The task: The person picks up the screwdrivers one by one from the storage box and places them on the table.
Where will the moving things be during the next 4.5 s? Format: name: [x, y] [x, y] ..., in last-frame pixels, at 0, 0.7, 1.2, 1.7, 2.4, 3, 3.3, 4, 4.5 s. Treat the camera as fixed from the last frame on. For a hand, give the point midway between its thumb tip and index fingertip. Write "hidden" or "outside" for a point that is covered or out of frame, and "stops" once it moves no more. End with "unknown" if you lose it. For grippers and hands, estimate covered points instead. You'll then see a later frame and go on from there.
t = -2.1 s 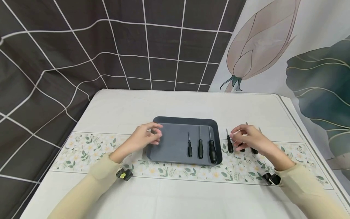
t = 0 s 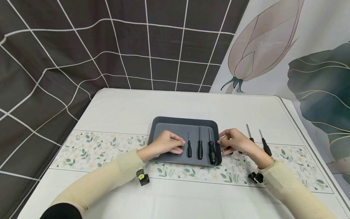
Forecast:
left hand: [187, 144] [191, 144] [190, 143] [192, 146] [192, 147] [192, 148] [192, 147] [192, 146] [191, 145]

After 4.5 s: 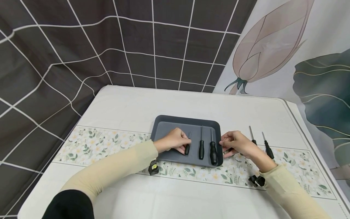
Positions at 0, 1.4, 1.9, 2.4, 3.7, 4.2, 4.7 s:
small black-handled screwdriver: [188, 145] [183, 136] [176, 133] [166, 130] [143, 128] [141, 131] [140, 132]
left hand: [193, 144] [186, 135] [180, 133] [169, 130] [146, 128] [143, 131] [143, 132]

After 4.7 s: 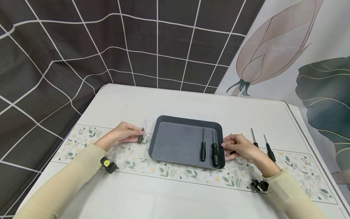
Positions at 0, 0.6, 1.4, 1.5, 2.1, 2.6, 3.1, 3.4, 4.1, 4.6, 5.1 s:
left hand: [144, 133] [144, 135] [145, 136] [145, 136] [143, 132] [151, 129] [158, 129] [163, 130] [173, 131] [182, 136] [192, 138]

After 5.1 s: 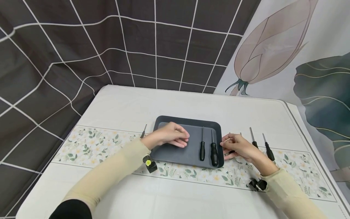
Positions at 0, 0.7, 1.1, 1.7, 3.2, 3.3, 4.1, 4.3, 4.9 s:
left hand: [191, 138] [197, 139] [200, 142] [206, 146] [208, 147] [208, 148] [207, 147] [207, 147] [206, 144]

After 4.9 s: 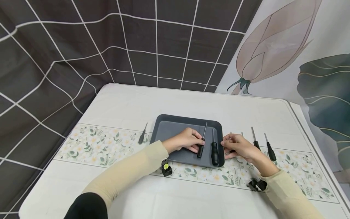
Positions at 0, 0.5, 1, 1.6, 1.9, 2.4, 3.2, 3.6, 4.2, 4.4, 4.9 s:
long slim black-handled screwdriver: [202, 142] [202, 140] [199, 140] [192, 138] [190, 137] [186, 135] [178, 134] [174, 133] [166, 130] [163, 129] [156, 128]
left hand: [207, 143] [206, 140] [202, 139] [196, 137] [194, 135] [189, 135] [181, 135] [177, 132] [168, 130] [165, 130] [159, 128]

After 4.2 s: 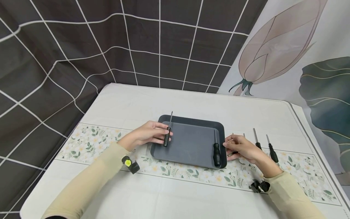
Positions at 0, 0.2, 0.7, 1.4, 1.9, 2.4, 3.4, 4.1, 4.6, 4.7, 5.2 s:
long slim black-handled screwdriver: [168, 131] [165, 130] [159, 129] [147, 128] [139, 125] [136, 125] [133, 129] stops
left hand: [170, 131] [168, 130] [162, 129] [149, 126] [141, 124] [137, 124] [135, 129] stops

